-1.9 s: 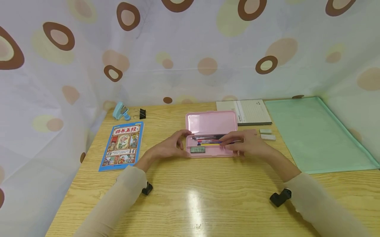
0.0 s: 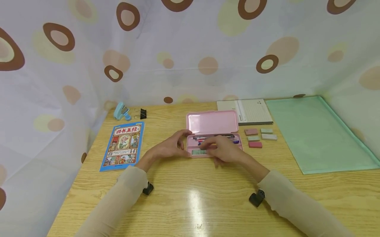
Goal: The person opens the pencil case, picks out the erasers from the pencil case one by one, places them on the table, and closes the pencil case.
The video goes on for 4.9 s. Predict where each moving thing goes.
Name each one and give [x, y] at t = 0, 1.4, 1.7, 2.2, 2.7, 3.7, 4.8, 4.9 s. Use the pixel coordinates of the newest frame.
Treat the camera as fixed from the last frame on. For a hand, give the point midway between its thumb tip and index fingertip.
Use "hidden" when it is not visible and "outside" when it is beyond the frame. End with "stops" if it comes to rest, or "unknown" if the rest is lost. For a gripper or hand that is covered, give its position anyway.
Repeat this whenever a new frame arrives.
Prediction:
green patterned eraser: [200, 152] [206, 149] [221, 145] [257, 139] [274, 145] stops
right hand: [207, 149] [213, 145] [229, 141] [265, 135] [281, 140] [276, 132] [238, 111] [236, 110]

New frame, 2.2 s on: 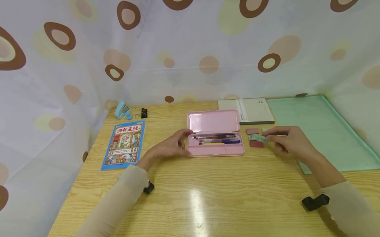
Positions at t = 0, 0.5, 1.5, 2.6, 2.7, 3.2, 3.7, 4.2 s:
green patterned eraser: [258, 138] [275, 144] stops
right hand: [267, 135] [282, 139] [277, 131] [239, 111] [237, 109] [235, 117] [222, 144] [217, 148]

